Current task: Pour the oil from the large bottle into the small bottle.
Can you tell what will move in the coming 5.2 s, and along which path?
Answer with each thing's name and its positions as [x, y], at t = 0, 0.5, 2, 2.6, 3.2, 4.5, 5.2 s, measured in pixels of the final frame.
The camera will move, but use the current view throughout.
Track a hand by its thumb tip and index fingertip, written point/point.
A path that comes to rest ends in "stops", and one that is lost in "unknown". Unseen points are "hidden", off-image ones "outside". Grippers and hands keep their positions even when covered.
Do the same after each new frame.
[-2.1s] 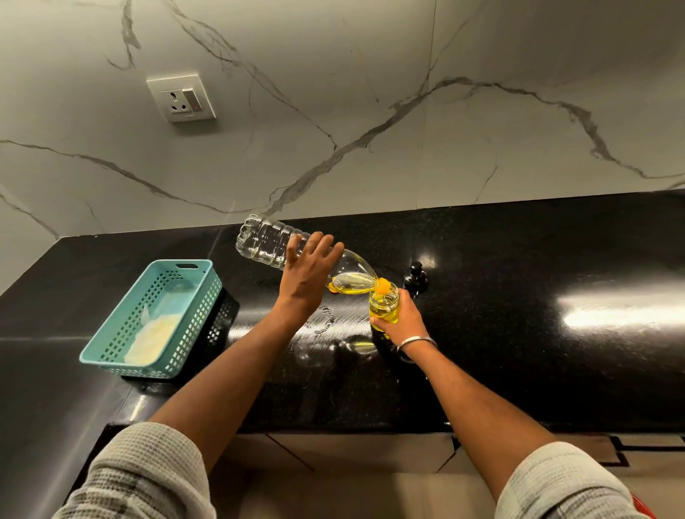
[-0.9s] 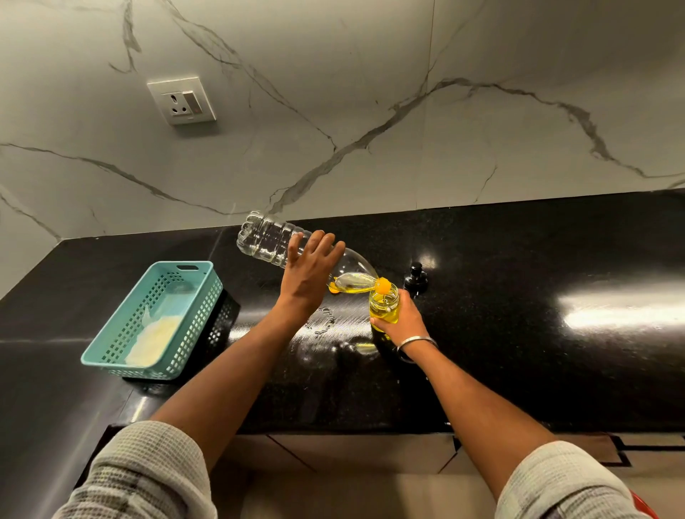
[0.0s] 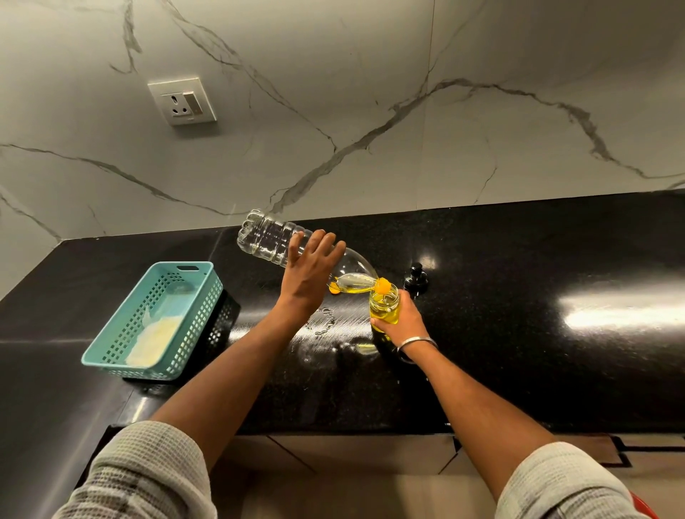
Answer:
large clear plastic oil bottle: [310, 257] [311, 257] [313, 255] [312, 254] [313, 252] [318, 238] [324, 235]
left hand: [312, 282]/[336, 252] [313, 286]/[336, 254] [313, 279]/[337, 251] [312, 279]/[337, 249] [313, 277]/[338, 249] [322, 271]/[345, 238] [324, 266]/[351, 238]

